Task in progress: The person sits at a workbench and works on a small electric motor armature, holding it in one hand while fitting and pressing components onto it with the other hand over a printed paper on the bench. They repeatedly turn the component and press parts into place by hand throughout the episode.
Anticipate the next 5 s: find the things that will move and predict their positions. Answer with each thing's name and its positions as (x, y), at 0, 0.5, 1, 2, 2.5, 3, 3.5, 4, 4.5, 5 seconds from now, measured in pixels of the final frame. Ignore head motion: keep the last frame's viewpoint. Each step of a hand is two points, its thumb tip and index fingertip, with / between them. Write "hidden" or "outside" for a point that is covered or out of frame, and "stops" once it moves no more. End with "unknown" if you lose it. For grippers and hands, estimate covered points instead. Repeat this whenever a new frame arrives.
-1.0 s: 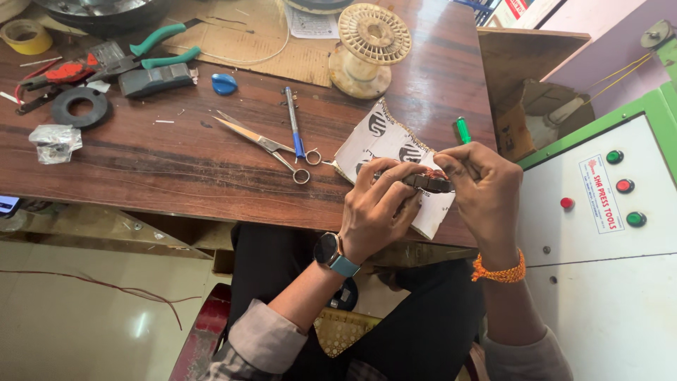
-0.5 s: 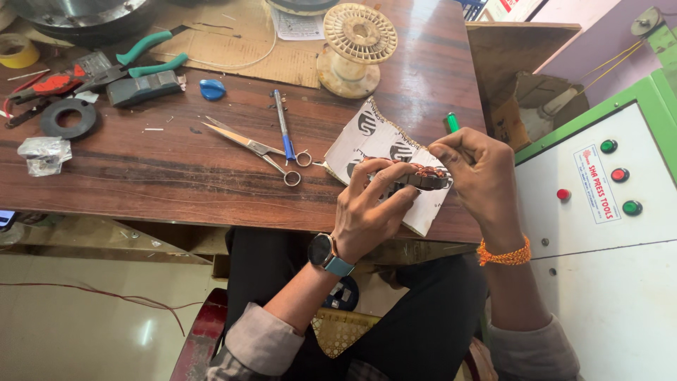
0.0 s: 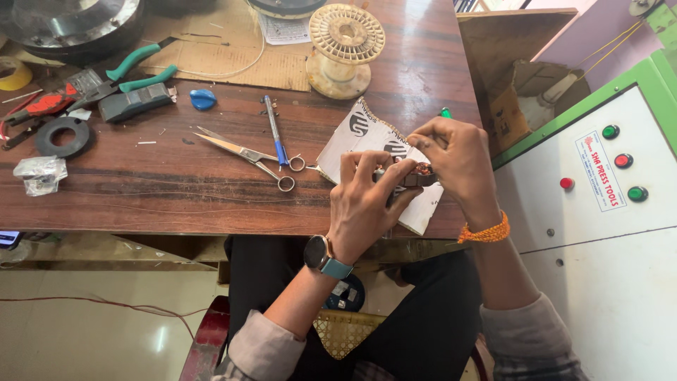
left hand: (418, 192)/(412, 165) (412, 192)/(411, 163) (394, 192)/(407, 165) (379, 198)/(384, 162) (377, 200)/(381, 163) (376, 197)/(378, 162) (373, 196)/(376, 162) (370, 193)/(373, 156) (376, 188)/(381, 161) (382, 192)/(391, 161)
right hand: (412, 137)/(414, 135) (425, 196)/(427, 193) (399, 210)/(396, 204) (380, 230)/(381, 220) (380, 232)/(378, 223) (378, 234)/(375, 224) (374, 228)/(375, 219) (385, 211)/(388, 204) (425, 205)/(415, 202) (396, 202)/(402, 194)

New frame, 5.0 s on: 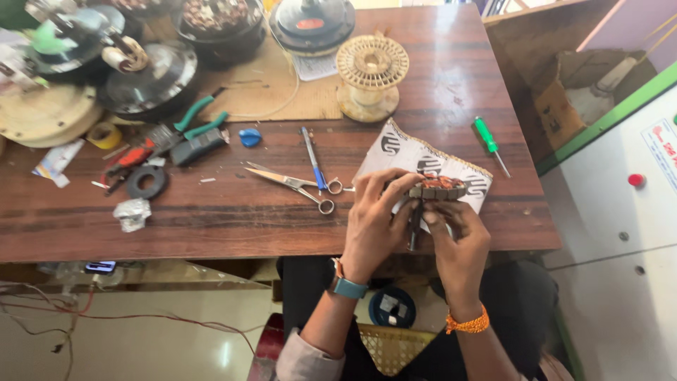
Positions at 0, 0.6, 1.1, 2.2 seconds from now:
left hand: (413, 204)/(418, 175) (416, 204)/(417, 175) (412, 215)/(450, 211) (426, 199)/(418, 203)
right hand: (428, 212)/(434, 204) (447, 226)/(439, 211) (446, 230)/(432, 215) (442, 173)/(445, 161)

